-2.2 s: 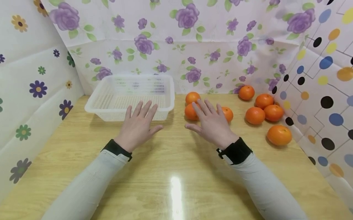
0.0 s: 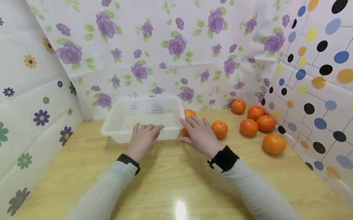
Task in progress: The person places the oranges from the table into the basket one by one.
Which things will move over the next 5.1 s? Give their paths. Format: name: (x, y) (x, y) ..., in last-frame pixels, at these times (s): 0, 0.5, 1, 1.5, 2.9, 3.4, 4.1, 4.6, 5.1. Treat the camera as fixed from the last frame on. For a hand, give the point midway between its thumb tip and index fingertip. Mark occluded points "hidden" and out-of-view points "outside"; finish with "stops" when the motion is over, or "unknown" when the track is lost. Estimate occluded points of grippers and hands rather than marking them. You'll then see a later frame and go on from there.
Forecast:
white plastic basket: (145, 119) (151, 119) (157, 119) (164, 118) (167, 118) stops
orange: (188, 129) (194, 127) (200, 125) hidden (206, 124) stops
orange: (189, 117) (191, 116) (196, 116) (202, 114) (217, 117) stops
left hand: (160, 129) (168, 129) (163, 132) (146, 132) stops
right hand: (178, 129) (175, 128) (181, 130) (187, 129) (211, 125) (211, 127) stops

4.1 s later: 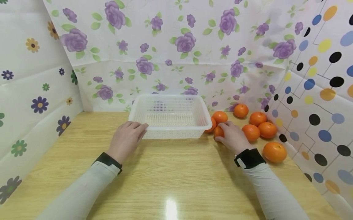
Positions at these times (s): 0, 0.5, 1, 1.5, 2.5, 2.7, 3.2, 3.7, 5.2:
orange: (221, 133) (221, 134) (221, 134) (221, 130) (185, 111) (176, 111) (163, 119) (156, 121) (151, 125)
right hand: (214, 131) (214, 131) (214, 131) (215, 127) (180, 112) (171, 113) (159, 117) (152, 121) (148, 123)

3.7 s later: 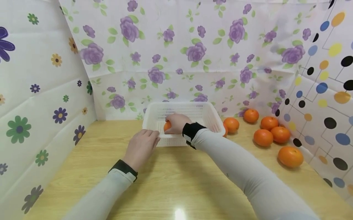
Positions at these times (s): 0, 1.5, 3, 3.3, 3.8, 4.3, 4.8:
orange: (170, 128) (164, 131) (165, 134) stops
right hand: (164, 127) (160, 130) (162, 124) (165, 118) (178, 113) (193, 113) (209, 114)

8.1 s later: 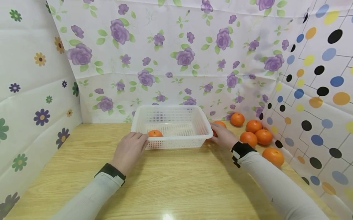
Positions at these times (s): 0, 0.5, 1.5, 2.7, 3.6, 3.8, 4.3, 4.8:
orange: (209, 134) (209, 134) (209, 134) (209, 134) (214, 132) (216, 131) (220, 129) (223, 123)
right hand: (203, 130) (202, 131) (202, 131) (202, 133) (209, 131) (211, 131) (216, 128) (220, 123)

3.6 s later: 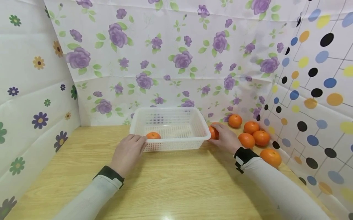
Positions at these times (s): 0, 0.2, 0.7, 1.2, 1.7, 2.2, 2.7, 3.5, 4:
orange: (212, 133) (214, 133) (218, 130) (221, 125) (220, 120) (211, 118) (199, 119) (184, 123) (179, 125)
right hand: (207, 133) (209, 132) (214, 130) (217, 124) (215, 120) (207, 117) (195, 119) (180, 123) (176, 124)

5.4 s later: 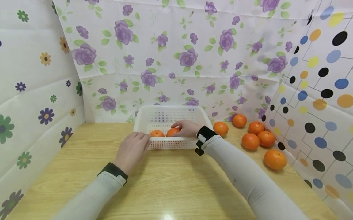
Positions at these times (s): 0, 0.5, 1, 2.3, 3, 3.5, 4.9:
right hand: (170, 132) (168, 132) (167, 132) (167, 131) (170, 130) (173, 125) (196, 117)

